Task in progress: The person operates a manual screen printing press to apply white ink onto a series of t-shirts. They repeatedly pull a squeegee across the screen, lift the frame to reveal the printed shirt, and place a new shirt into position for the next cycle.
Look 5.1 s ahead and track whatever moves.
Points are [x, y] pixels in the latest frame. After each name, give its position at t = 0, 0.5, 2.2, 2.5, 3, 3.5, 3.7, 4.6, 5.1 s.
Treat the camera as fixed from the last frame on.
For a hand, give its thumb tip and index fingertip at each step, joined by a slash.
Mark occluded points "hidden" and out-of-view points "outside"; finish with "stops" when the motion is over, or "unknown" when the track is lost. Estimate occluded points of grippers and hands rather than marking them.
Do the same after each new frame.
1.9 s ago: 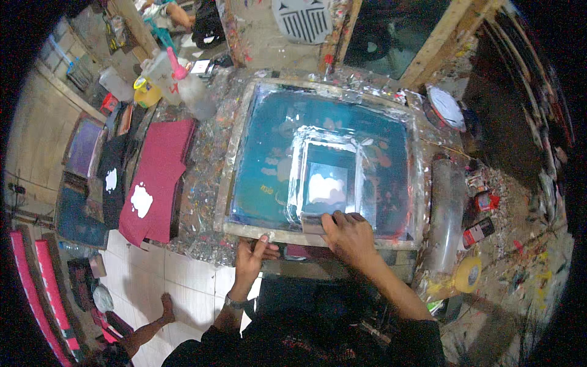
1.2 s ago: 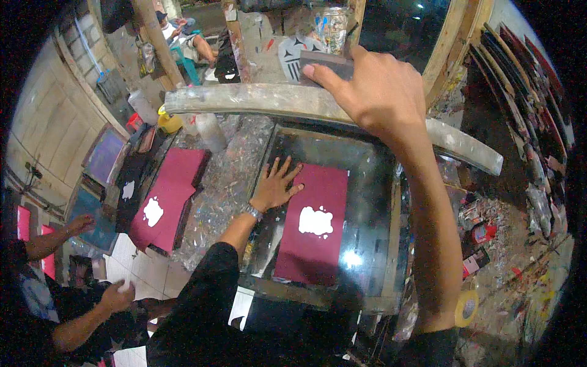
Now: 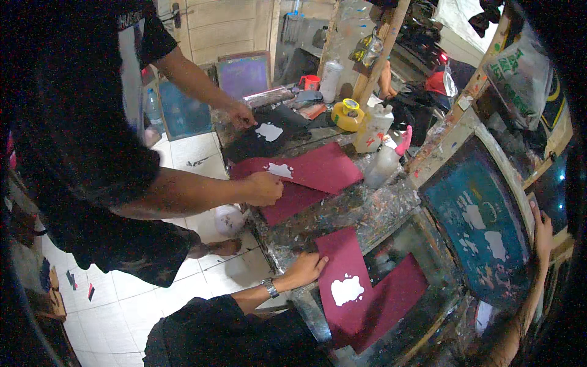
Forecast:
wooden screen printing frame with blue mesh: [477, 216] [478, 217] [478, 232] [484, 227] [421, 283] [397, 278] [399, 281] [396, 282] [452, 274]
wooden squeegee: hidden hidden hidden hidden [410, 305] [394, 291] [417, 273] [361, 319] [477, 274]
maroon fabric piece: [347, 289] [346, 288] [285, 134] stops
maroon fabric piece: [399, 292] [399, 292] [385, 301] [378, 310] [361, 328] stops
left hand: [329, 260]/[316, 264] [323, 266]/[319, 257] [330, 324]/[356, 308] unknown
right hand: [535, 206]/[542, 210] [531, 207]/[541, 208] [531, 176]/[534, 170] [532, 190]/[538, 202] [405, 303]/[422, 303] [390, 295]/[397, 290] [408, 278]/[418, 273] [358, 327]/[368, 321] [464, 270]/[480, 286]

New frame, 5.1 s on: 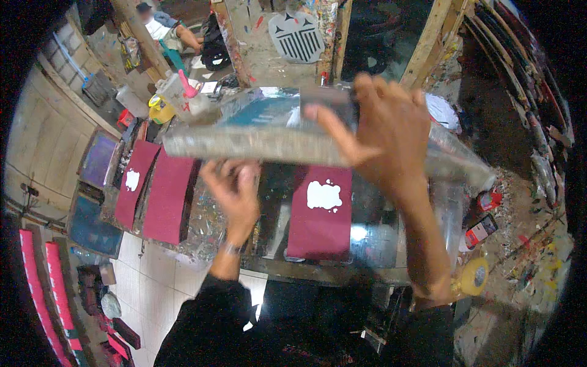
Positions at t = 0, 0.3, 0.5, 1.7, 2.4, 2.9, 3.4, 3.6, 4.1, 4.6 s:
wooden screen printing frame with blue mesh: [321, 128] [309, 84] [309, 69] [323, 64] [321, 161] [316, 169] [309, 171] [315, 171] [321, 169] [321, 174]
wooden squeegee: [338, 103] [320, 33] [364, 2] hidden [327, 200] [320, 159] [320, 171] [316, 137] [324, 143] [317, 232]
maroon fabric piece: [321, 206] [313, 198] [297, 189] [151, 206] stops
maroon fabric piece: hidden hidden [338, 165] [320, 197] [310, 249] stops
left hand: [253, 167]/[237, 157] [291, 162]/[288, 143] [255, 167]/[254, 168] [304, 256]/[306, 226] [256, 221]/[247, 210] [259, 241]/[258, 242] [260, 245]/[258, 247] [258, 244]/[258, 245] [257, 241]/[257, 243] [255, 240]/[257, 243]
right hand: [313, 118]/[362, 107] [298, 36]/[349, 30] [338, 3]/outside outside [315, 202]/[331, 182] [320, 166]/[325, 156] [321, 176]/[323, 163] [320, 146]/[320, 136] [326, 150]/[325, 139] [321, 238]/[322, 228]

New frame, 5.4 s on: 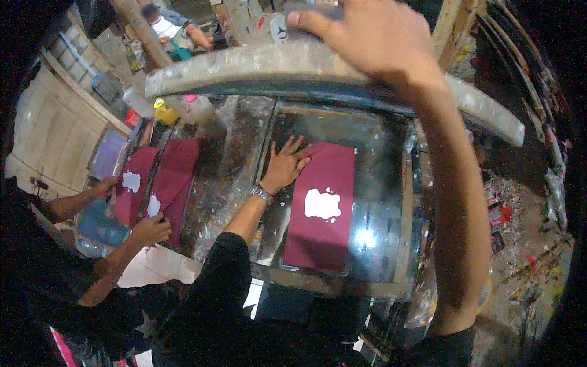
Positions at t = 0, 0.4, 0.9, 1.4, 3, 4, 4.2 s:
wooden screen printing frame with blue mesh: [330, 83] [312, 63] [321, 59] [330, 53] [342, 71] [324, 72] [354, 62]
wooden squeegee: [328, 18] outside hidden hidden hidden hidden hidden
maroon fabric piece: [321, 206] [284, 226] [128, 190] [148, 187] stops
maroon fabric piece: hidden hidden hidden hidden [296, 212] [292, 229] [307, 220]
left hand: [307, 163]/[305, 146] [237, 215]/[234, 211] [118, 222]/[118, 220] [194, 201]/[181, 191] [307, 294]/[330, 261] [305, 225]/[283, 196] [334, 180]/[318, 152]
right hand: [303, 11]/[370, 44] outside outside outside outside outside outside

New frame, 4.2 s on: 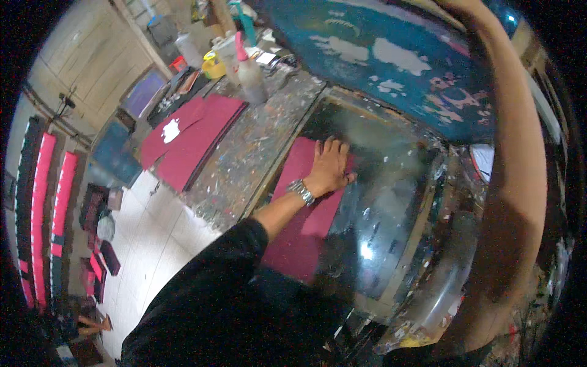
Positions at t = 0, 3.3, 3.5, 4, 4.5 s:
wooden screen printing frame with blue mesh: [390, 62] [366, 69] [376, 65] [334, 172] [329, 184]
maroon fabric piece: [307, 209] [323, 201] [335, 202] [300, 255] [300, 255]
left hand: [343, 177]/[335, 146] [290, 260]/[305, 231] [295, 257]/[309, 230] [244, 211]/[245, 205] [253, 214]/[250, 212]
right hand: outside outside outside [397, 191]/[406, 193] [480, 158]/[484, 157]

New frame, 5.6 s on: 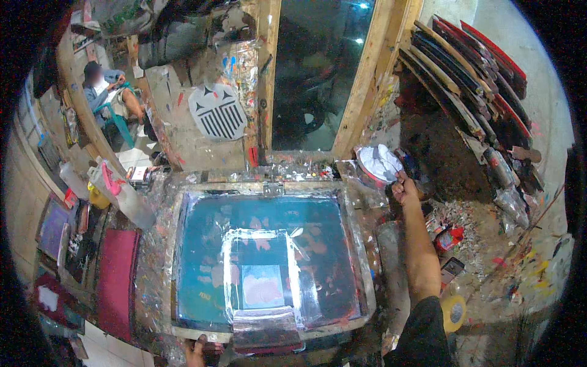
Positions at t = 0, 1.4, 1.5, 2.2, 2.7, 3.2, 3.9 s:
wooden screen printing frame with blue mesh: [268, 261] [250, 262] [252, 260] [262, 260] [266, 261] [255, 262] [256, 261]
wooden squeegee: [266, 328] [266, 328] [266, 328] [266, 328] [266, 328] [258, 284] [258, 243]
ink spoon: [393, 171] [290, 252] [294, 249] [318, 277] [395, 164] hidden hidden
left hand: [202, 335]/[196, 329] [214, 332]/[216, 329] [215, 332]/[216, 330] [212, 331]/[213, 330] [205, 331]/[208, 330] [210, 331]/[211, 330] [212, 332]/[215, 333]
right hand: [403, 170]/[400, 174] [319, 278]/[316, 269] [321, 279]/[319, 268] [338, 275]/[335, 282] [391, 177]/[398, 175] [259, 288]/[269, 275] [261, 253]/[264, 240]

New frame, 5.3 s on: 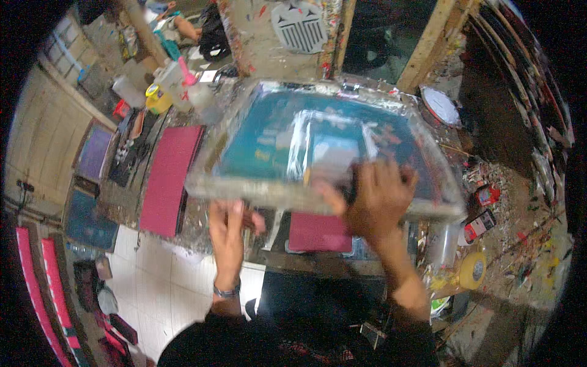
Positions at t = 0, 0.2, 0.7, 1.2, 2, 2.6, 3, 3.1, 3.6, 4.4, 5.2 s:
wooden screen printing frame with blue mesh: [323, 147] [336, 93] [360, 58] [332, 64] [328, 162] [316, 161] [318, 163] [316, 163] [321, 162] [322, 159] [326, 137]
wooden squeegee: [338, 180] [356, 50] hidden hidden [327, 190] [324, 160] [339, 157] [347, 180] [325, 190] [327, 129] [342, 152]
maroon fabric piece: [321, 231] [321, 231] [267, 177] [164, 177] stops
maroon fabric piece: hidden hidden [347, 174] [325, 188] [314, 235] stops
left hand: [239, 200]/[237, 200] [282, 136]/[268, 117] [212, 163]/[210, 158] [303, 255]/[308, 222] [257, 227]/[253, 225] [256, 230]/[255, 234] [258, 229]/[257, 233] [258, 230]/[257, 234] [258, 225]/[258, 231] [256, 229]/[255, 232] [234, 191]/[229, 186]
right hand: [320, 186]/[357, 167] [318, 51]/[377, 55] outside/[400, 7] outside [323, 203]/[331, 186] [322, 171]/[333, 159] [344, 164]/[350, 152] [354, 184]/[361, 174] [315, 198]/[323, 191] [326, 144]/[333, 129] [324, 159]/[365, 141]

